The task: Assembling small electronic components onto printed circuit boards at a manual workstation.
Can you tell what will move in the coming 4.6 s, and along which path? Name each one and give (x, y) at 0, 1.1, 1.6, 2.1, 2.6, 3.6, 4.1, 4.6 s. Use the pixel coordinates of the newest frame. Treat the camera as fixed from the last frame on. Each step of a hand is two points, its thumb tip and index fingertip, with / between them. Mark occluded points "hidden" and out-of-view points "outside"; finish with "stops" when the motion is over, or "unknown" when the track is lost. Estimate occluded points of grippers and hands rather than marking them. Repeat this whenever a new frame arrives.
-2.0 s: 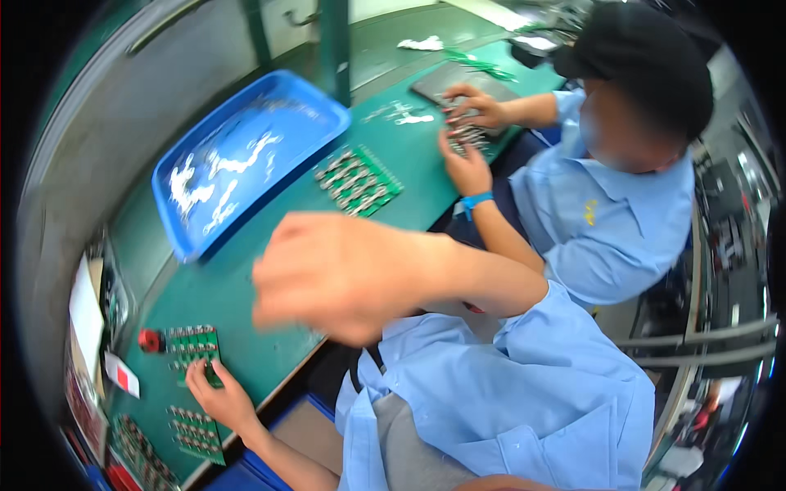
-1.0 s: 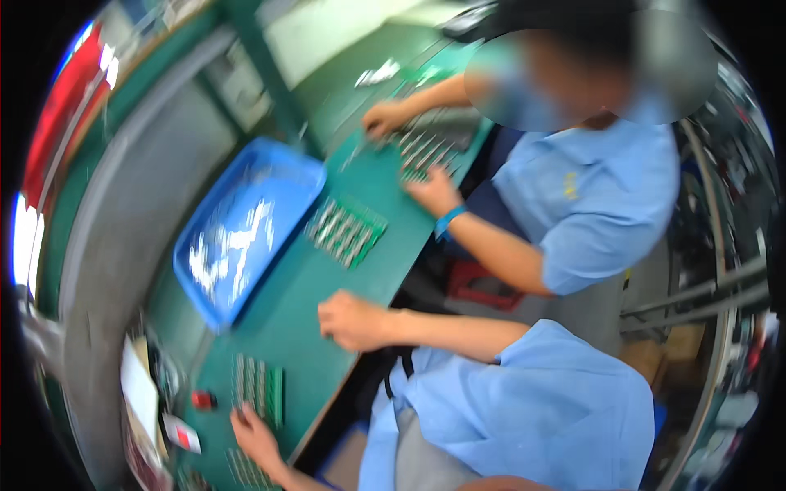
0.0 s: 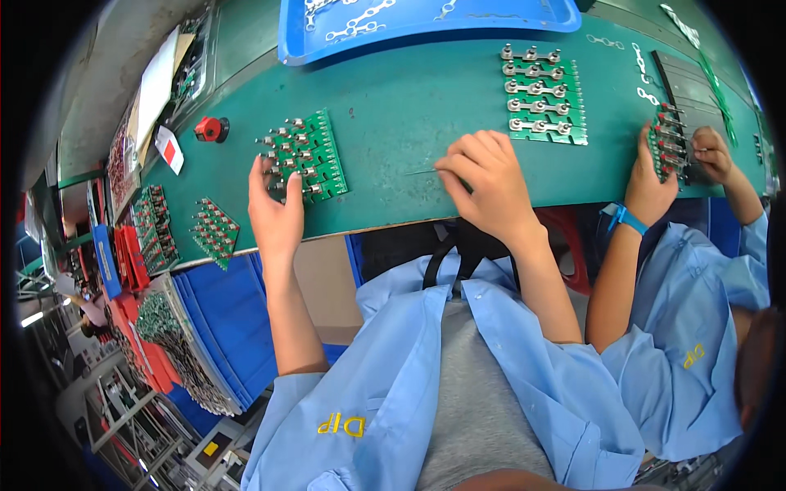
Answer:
green circuit board with potentiometers: (305, 158) (378, 171) stops
three-ring metal strip: (430, 171) (408, 134) (316, 147) (329, 150) (333, 148) (344, 147) (348, 144) (348, 135)
left hand: (289, 181)/(269, 161) (333, 202)/(331, 187) (332, 157)/(326, 140) (337, 165)/(333, 151) (336, 165)/(335, 151) (338, 165)/(335, 155) (338, 165)/(336, 153) (338, 188)/(326, 160)
right hand: (449, 172)/(443, 169) (464, 149)/(450, 136) (353, 145)/(341, 142) (361, 142)/(353, 142) (370, 143)/(367, 144) (397, 141)/(398, 139) (413, 126)/(414, 123) (496, 23)/(496, 21)

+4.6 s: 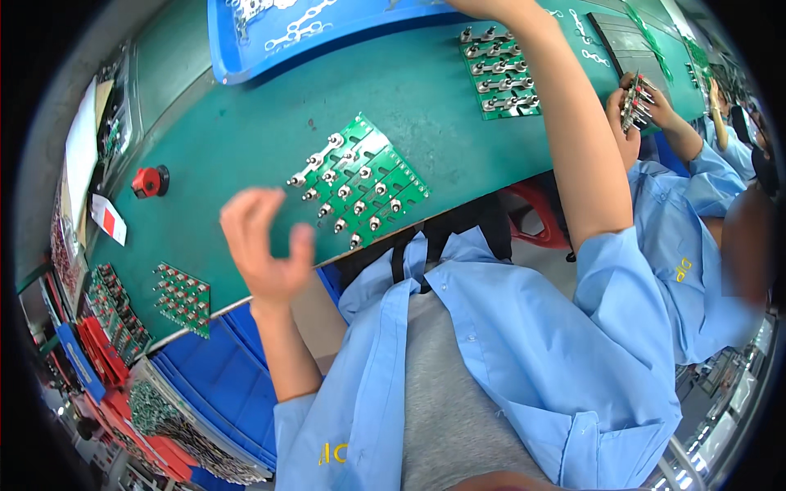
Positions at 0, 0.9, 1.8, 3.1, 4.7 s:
three-ring metal strip: hidden (349, 9) (334, 217) (314, 170) (313, 175)
left hand: (309, 219)/(289, 193) (342, 237)/(342, 220) (327, 231)/(324, 215) (309, 186)/(302, 178) (328, 206)/(317, 181)
right hand: (418, 11)/(417, 9) (364, 47)/(362, 43) (357, 205)/(344, 201) (336, 173)/(343, 175) (323, 162)/(329, 161)

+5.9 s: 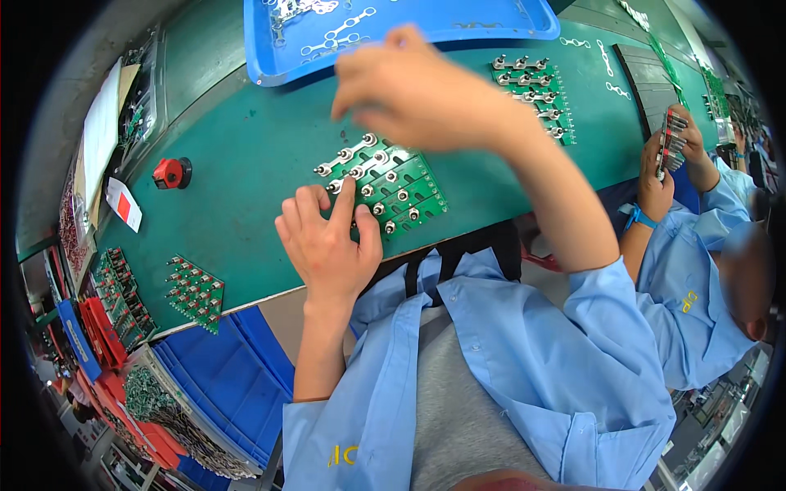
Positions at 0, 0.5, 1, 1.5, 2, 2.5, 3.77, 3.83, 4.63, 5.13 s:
three-ring metal strip: hidden (364, 26) (412, 53) (484, 108) (469, 137) (411, 152) (394, 163) (396, 162) (389, 170) (399, 165)
left hand: (359, 212)/(350, 180) (367, 210)/(358, 182) (353, 205)/(352, 179) (350, 201)/(351, 174) (341, 197)/(350, 173) (344, 209)/(348, 186) (352, 206)/(347, 187) (354, 207)/(348, 188) (366, 229)/(348, 203) (368, 229)/(346, 209)
right hand: (373, 111)/(365, 114) (376, 16)/(377, 16) (443, 54)/(438, 55) (458, 119)/(449, 114) (466, 138)/(455, 133) (420, 163)/(417, 162) (402, 176)/(391, 160) (402, 175)/(393, 159) (402, 179)/(399, 165) (419, 177)/(412, 156)

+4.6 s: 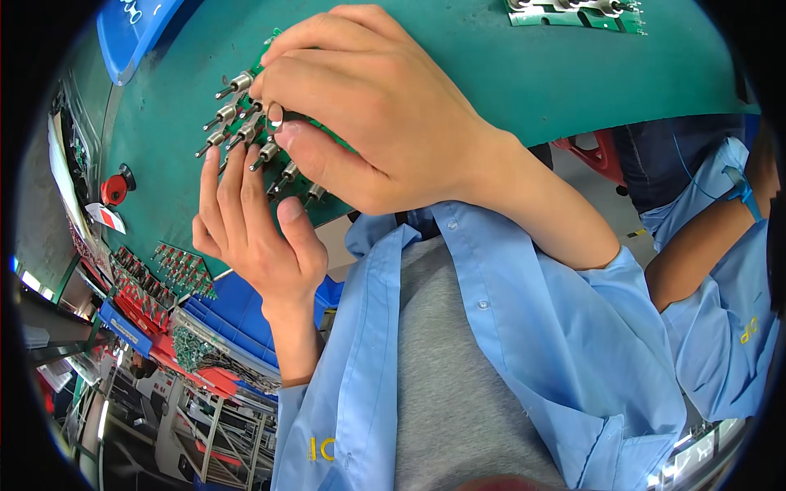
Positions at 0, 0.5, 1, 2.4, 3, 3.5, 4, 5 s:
three-ring metal strip: (275, 117) (272, 115) hidden (329, 47) (273, 153) (274, 141) (285, 130) (279, 137)
left hand: (291, 190)/(269, 156) (288, 194)/(272, 162) (285, 195)/(267, 157) (277, 172)/(261, 132) (266, 182)/(246, 169) (273, 165)/(260, 155) (275, 160)/(264, 150) (266, 151)/(259, 143)

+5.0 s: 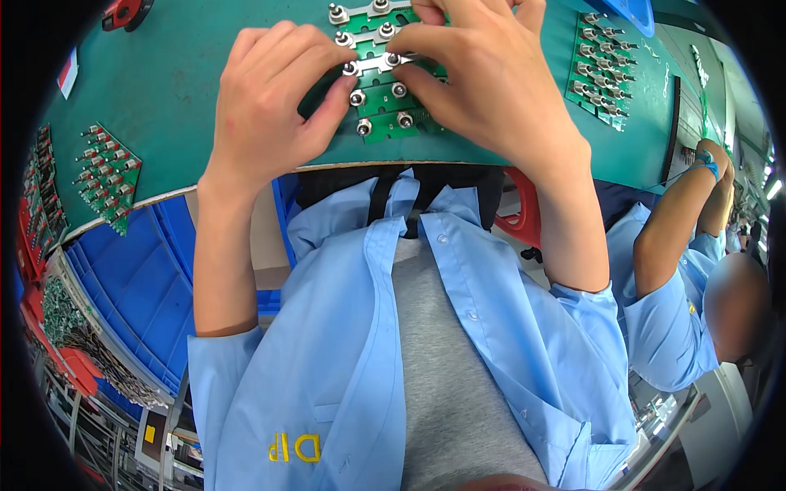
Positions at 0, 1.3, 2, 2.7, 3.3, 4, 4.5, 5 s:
three-ring metal strip: (391, 61) (404, 65) (411, 65) (411, 57) stops
three-ring metal strip: hidden hidden hidden hidden outside (414, 99) (392, 148) (374, 86)
left hand: (338, 70)/(351, 55) (335, 81)/(354, 62) (340, 85)/(372, 68) (333, 93)/(368, 75) (331, 89)/(364, 63) (428, 115)/(453, 87) (380, 159)/(397, 146) (352, 107)/(360, 84)
right hand: (402, 60)/(421, 67) (424, 95)/(416, 79) (444, 71)/(443, 60) (450, 60)/(445, 60) outside (497, 117)/(506, 96) (468, 160)/(458, 144) (463, 88)/(462, 78)

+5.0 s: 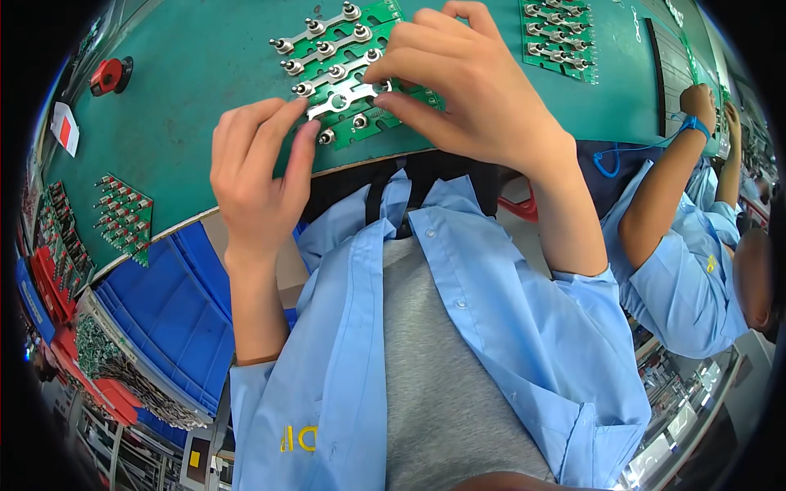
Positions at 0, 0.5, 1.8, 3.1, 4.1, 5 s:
three-ring metal strip: (339, 101) (347, 94) (350, 151) (343, 94) (337, 99) hidden
left hand: (312, 126)/(310, 106) (309, 122)/(307, 107) (335, 169)/(347, 147) (309, 121)/(310, 103) (342, 149)/(334, 121) (353, 134)/(338, 97)
right hand: (395, 85)/(391, 76) (392, 85)/(395, 84) (398, 116)/(390, 114) (365, 81)/(379, 86) (361, 87)/(364, 87) (350, 87)/(346, 78)

